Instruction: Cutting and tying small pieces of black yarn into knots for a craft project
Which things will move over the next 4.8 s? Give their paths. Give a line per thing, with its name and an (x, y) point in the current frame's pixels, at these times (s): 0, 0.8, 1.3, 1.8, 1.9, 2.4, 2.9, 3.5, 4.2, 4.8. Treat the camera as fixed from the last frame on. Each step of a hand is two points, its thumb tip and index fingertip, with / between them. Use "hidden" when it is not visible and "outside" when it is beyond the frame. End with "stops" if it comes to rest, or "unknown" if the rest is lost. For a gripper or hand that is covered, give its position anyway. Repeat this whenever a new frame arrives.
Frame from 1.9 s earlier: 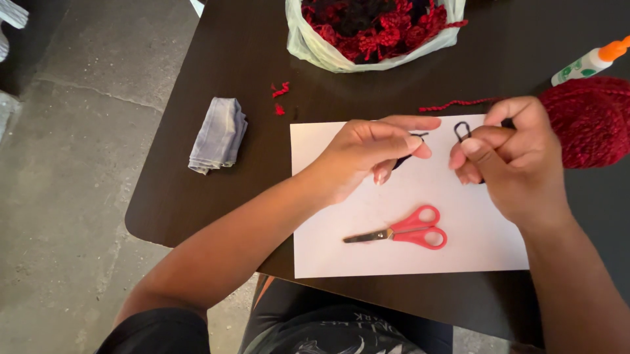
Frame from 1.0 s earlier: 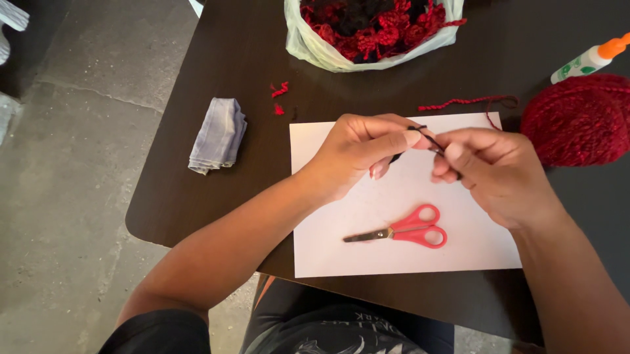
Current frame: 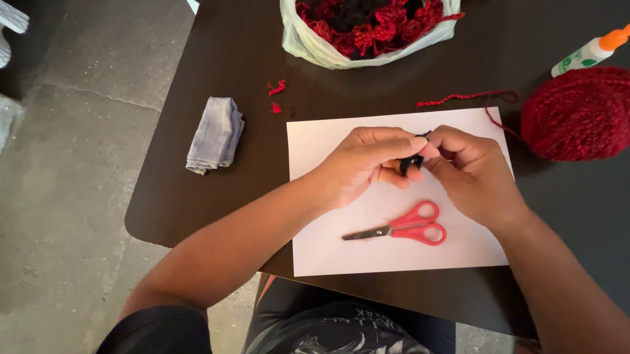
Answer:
red-handled scissors: (401, 227) (401, 227) (401, 227) (401, 227) (401, 227) (401, 227) (402, 233) (440, 221) (461, 192) (457, 224)
looped piece of black yarn: (411, 160) (412, 145) (418, 149) (411, 145) (412, 145) (394, 117) (391, 114) (386, 106) (406, 137) (406, 141)
left hand: (416, 142)/(432, 149) (412, 133)/(423, 137) (416, 138)/(427, 140) (411, 123)/(425, 131) (413, 124)/(425, 132) (399, 125)/(399, 119) (398, 121)/(380, 137) (392, 113)/(384, 125) (410, 150)/(406, 150) (411, 151)/(404, 153)
right hand: (421, 150)/(424, 166) (407, 154)/(417, 152) (431, 154)/(424, 157) (450, 138)/(446, 142) (452, 136)/(450, 138) (453, 159)/(454, 165) (441, 240)/(438, 228) (453, 250)/(466, 254) (480, 230)/(474, 253) (487, 245)/(500, 238)

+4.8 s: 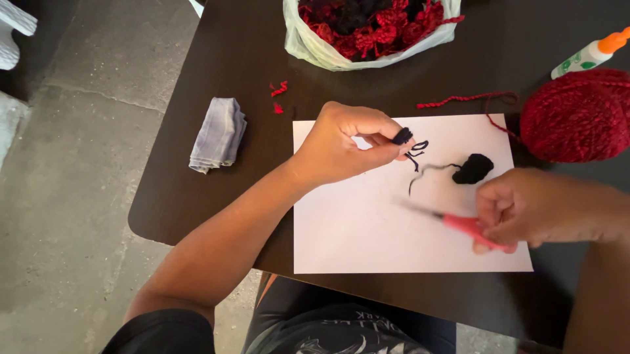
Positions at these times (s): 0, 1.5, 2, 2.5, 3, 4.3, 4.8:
red-handled scissors: (457, 222) (431, 225) stops
looped piece of black yarn: (406, 139) (416, 146) (413, 143) (414, 144) (399, 140) (419, 171) (422, 158)
left hand: (410, 149)/(403, 151) (414, 158)/(418, 151) (413, 155)/(419, 149) (419, 157)/(420, 156) (410, 136)/(405, 149) (413, 167)/(412, 156) (414, 159)/(407, 136)
right hand: (486, 243)/(499, 236) (442, 155)/(440, 165) (434, 150)/(438, 155) (440, 163)/(437, 164) (465, 162)/(464, 166) (435, 156)/(438, 160) (429, 174)/(420, 163)

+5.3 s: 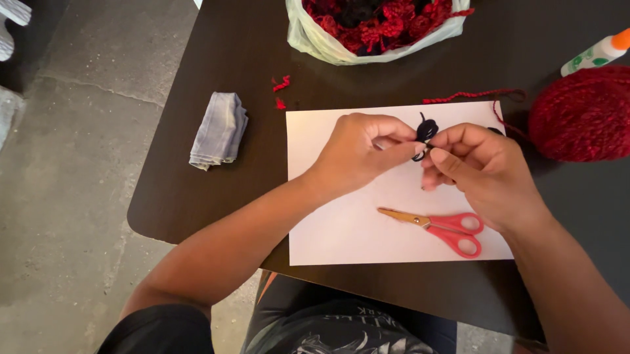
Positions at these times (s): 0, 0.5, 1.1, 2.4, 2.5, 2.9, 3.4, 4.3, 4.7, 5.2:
looped piece of black yarn: (425, 136) (427, 133) (423, 135) (419, 130) (420, 134) (414, 133) (420, 136) (418, 153) (420, 155) (410, 173)
left hand: (422, 148)/(418, 149) (412, 147)/(399, 158) (414, 145)/(400, 160) (407, 140)/(405, 142) (408, 143)/(406, 145) (413, 133)/(403, 149) (417, 144)/(408, 154) (402, 140)/(418, 153) (402, 152)/(406, 163) (414, 160)/(406, 164)
right hand: (433, 153)/(431, 150) (430, 146)/(431, 156) (428, 148)/(422, 156) (438, 156)/(432, 151) (434, 160)/(430, 157) (443, 159)/(438, 158) (455, 154)/(452, 152) (429, 156)/(430, 163) (426, 162)/(431, 166) (421, 161)/(419, 167)

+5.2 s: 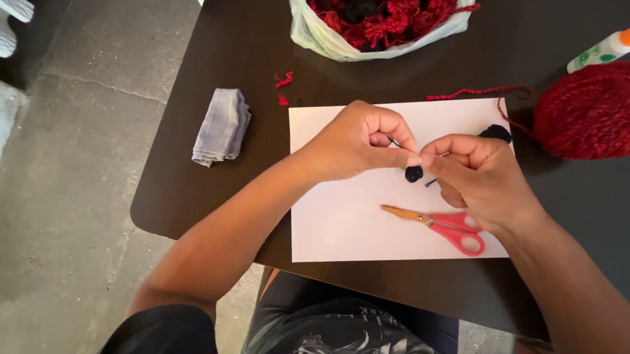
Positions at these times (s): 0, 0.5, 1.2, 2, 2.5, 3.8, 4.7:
looped piece of black yarn: (414, 170) (430, 157) (412, 127) (399, 161) (395, 155) (417, 175) (415, 149)
left hand: (418, 158)/(410, 161) (422, 160)/(426, 154) (409, 130)/(406, 131) (391, 166)/(402, 169) (384, 157)/(393, 145) (403, 175)/(409, 168) (415, 142)/(421, 145)
right hand: (425, 158)/(423, 165) (435, 153)/(431, 156) (428, 147)/(426, 148) (434, 154)/(412, 160) (417, 160)/(409, 172) (408, 155)/(417, 154) (429, 131)/(430, 141)

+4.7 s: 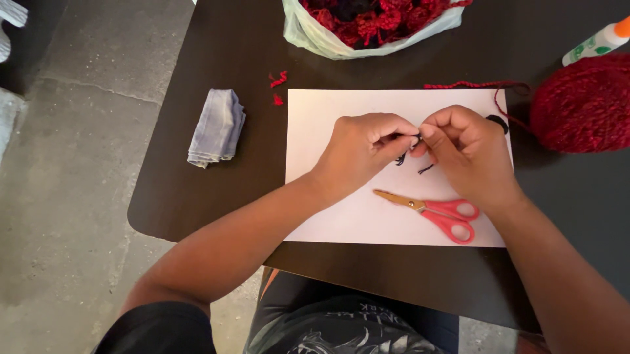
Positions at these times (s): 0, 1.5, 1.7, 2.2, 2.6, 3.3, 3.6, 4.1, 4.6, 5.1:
looped piece of black yarn: (409, 147) (412, 151) (414, 150) (416, 151) (414, 153) (410, 153) (411, 153) (409, 149) (423, 148) (419, 133)
left hand: (409, 140)/(415, 143) (408, 135)/(411, 133) (413, 137)/(416, 131) (421, 142)/(420, 145) (419, 138)/(416, 145) (419, 140)/(415, 146) (416, 137)/(416, 143) (413, 131)/(413, 137) (416, 134)/(419, 133) (401, 123)/(393, 135)
right hand: (424, 128)/(424, 138) (420, 144)/(417, 138) (424, 137)/(421, 135) (437, 138)/(437, 151) (444, 141)/(430, 145) (450, 139)/(454, 152) (421, 141)/(421, 137) (449, 146)/(439, 111) (433, 143)/(429, 145) (444, 137)/(438, 146)

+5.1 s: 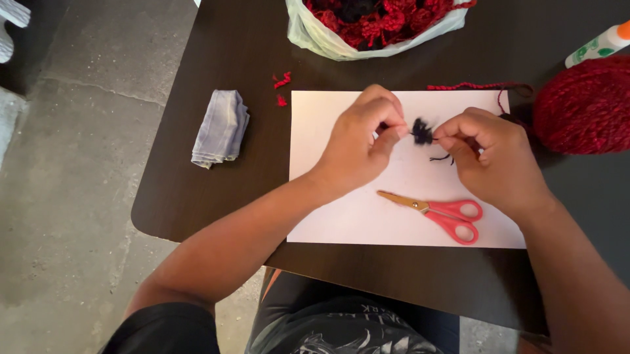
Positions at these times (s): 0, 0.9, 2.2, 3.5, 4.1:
looped piece of black yarn: (422, 133) (423, 143) (440, 148) (439, 135) (437, 136)
left hand: (405, 122)/(397, 135) (416, 143)/(409, 155) (424, 141)/(425, 149) (422, 140)/(433, 138) (418, 144)/(426, 149)
right hand: (447, 137)/(441, 146) (441, 150)/(433, 154) (434, 147)/(435, 146) (435, 137)/(448, 157) (440, 141)/(436, 136)

